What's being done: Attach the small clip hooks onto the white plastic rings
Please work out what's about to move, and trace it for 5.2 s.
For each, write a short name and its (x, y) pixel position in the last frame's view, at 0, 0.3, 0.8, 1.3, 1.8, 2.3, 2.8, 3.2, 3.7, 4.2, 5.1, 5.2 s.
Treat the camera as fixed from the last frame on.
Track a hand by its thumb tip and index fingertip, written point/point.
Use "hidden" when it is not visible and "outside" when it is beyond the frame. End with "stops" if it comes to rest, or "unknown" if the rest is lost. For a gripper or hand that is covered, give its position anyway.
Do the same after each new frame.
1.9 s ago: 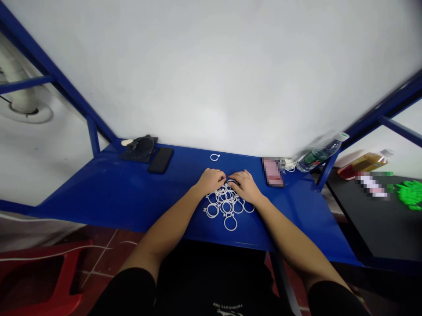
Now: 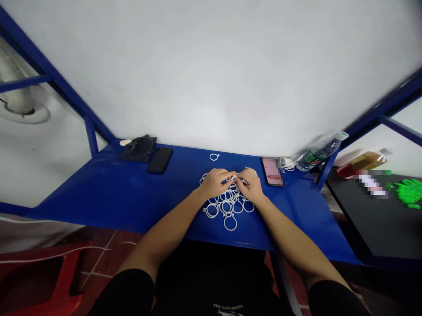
white plastic ring: (231, 178) (234, 177) (228, 168) (221, 167) (224, 162) stops
left hand: (232, 179)/(236, 174) (234, 182)/(234, 178) (228, 174)/(227, 175) (215, 167)/(218, 165) (223, 175)/(225, 169) (224, 176)/(226, 168) (221, 169)/(220, 162) (213, 174)/(211, 172) (224, 170)/(227, 166) (225, 171)/(228, 168) (229, 175)/(232, 168) (232, 178)/(233, 172)
right hand: (235, 178)/(234, 180) (238, 176)/(238, 179) (238, 175)/(238, 178) (237, 176)/(237, 179) (237, 176)/(236, 179) (236, 176)/(236, 179) (237, 176)/(236, 179) (236, 176)/(236, 180) (230, 181)/(231, 177) (228, 184)/(232, 181) (234, 179)/(233, 178) (234, 179)/(233, 178)

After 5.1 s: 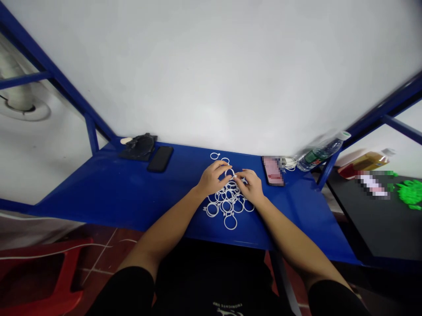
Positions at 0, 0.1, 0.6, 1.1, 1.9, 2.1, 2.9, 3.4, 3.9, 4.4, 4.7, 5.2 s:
white plastic ring: (229, 174) (230, 175) (230, 176) (230, 176) (213, 162) (208, 164) (210, 160) stops
white plastic ring: hidden hidden hidden hidden (207, 182) (207, 182) (207, 182) (209, 175) (223, 176) (227, 176) (228, 177) (230, 178)
left hand: (230, 174)/(233, 167) (233, 177)/(234, 171) (233, 178)/(234, 176) (232, 176)/(232, 177) (216, 166)/(215, 166) (210, 167)/(210, 167) (214, 173)/(210, 170) (209, 171)/(208, 173) (221, 173)/(223, 171) (227, 174)/(230, 168) (230, 178)/(232, 176) (231, 182)/(234, 176)

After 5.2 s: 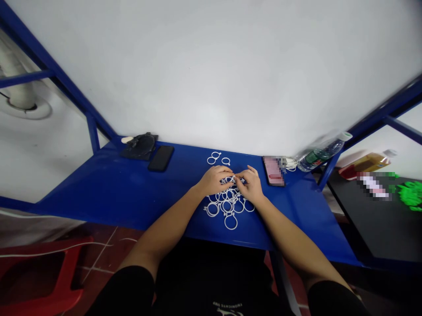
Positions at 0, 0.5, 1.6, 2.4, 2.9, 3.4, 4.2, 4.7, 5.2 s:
white plastic ring: (231, 178) (231, 174) (218, 164) stops
left hand: (232, 182)/(235, 176) (229, 177)/(233, 174) (220, 174)/(220, 166) (228, 181)/(229, 180) (227, 182)/(227, 181) (229, 179)/(231, 176) (228, 173)/(231, 171) (227, 173)/(229, 175) (227, 173)/(229, 174)
right hand: (236, 177)/(235, 179) (235, 176)/(235, 177) (235, 177)/(233, 177) (231, 181)/(230, 179) (229, 185)/(229, 183) (232, 178)/(231, 180) stops

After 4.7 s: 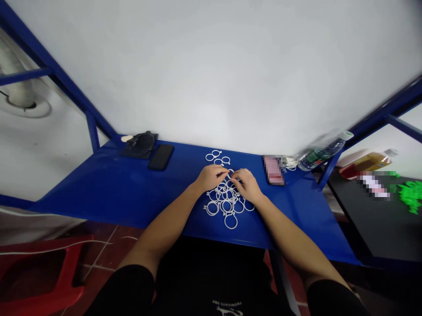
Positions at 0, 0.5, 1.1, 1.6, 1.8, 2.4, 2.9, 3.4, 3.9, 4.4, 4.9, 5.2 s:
white plastic ring: (230, 174) (230, 174) (230, 175) (231, 175) (230, 175) (238, 168) (234, 170) (229, 168) stops
left hand: (227, 172)/(229, 174) (227, 172)/(228, 174) (226, 172)/(229, 175) (227, 173)/(230, 172) (227, 172)/(229, 171) (227, 177)/(229, 175) stops
right hand: (231, 179)/(232, 180) (231, 179)/(232, 180) (231, 179)/(232, 182) (232, 178)/(232, 181) (230, 180)/(231, 180) (239, 172)/(236, 171) (236, 175)/(234, 170) (232, 179)/(231, 173) (235, 179)/(235, 179) (232, 184)/(233, 184) (233, 183)/(232, 184) (234, 178)/(232, 180)

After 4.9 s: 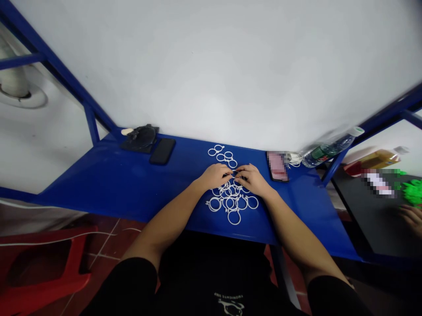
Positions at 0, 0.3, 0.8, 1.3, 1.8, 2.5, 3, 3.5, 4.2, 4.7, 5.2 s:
white plastic ring: hidden (235, 172) (236, 170) (236, 171) (235, 173) (235, 176) (251, 165) (246, 166) (244, 162) stops
left hand: (231, 176)/(233, 175) (231, 176)/(233, 176) (233, 174)/(231, 176) (234, 176)/(232, 178) (236, 172)/(234, 171) (234, 172)/(233, 175) (233, 173)/(231, 175) (235, 187)/(229, 183) (234, 183)/(233, 178) (230, 179)/(234, 177) (231, 170)/(232, 171)
right hand: (236, 179)/(235, 179) (237, 174)/(235, 176) (240, 170)/(239, 168) (241, 170)/(239, 171) (238, 172)/(233, 171) (239, 174)/(236, 178) (254, 162)/(250, 163) (249, 164)/(246, 163) (246, 168)/(241, 164) (243, 168)/(241, 165) (239, 172)/(236, 169)

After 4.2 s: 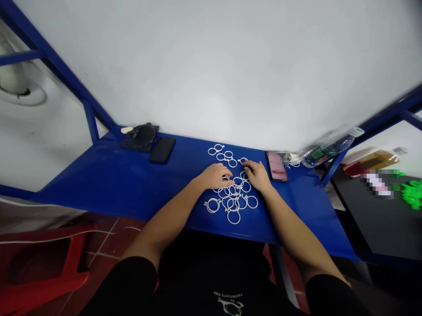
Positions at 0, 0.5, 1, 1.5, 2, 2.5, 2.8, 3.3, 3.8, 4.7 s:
white plastic ring: hidden (228, 179) (231, 175) (231, 171) (235, 171) (236, 169) (237, 169) (239, 168) (257, 159) (236, 153)
left hand: (234, 183)/(232, 178) (230, 178)/(234, 176) (231, 170)/(232, 171) (227, 168)/(231, 166) (235, 173)/(234, 170) (232, 168)/(233, 170) (232, 170)/(234, 172) (232, 171)/(234, 173) stops
right hand: (246, 168)/(241, 164) (243, 168)/(241, 165) (239, 172)/(236, 168) (232, 180)/(229, 174) (238, 172)/(237, 173) (238, 173)/(234, 171) (238, 174)/(233, 173) (238, 173)/(235, 174) (255, 162)/(254, 164) (245, 174)/(243, 173)

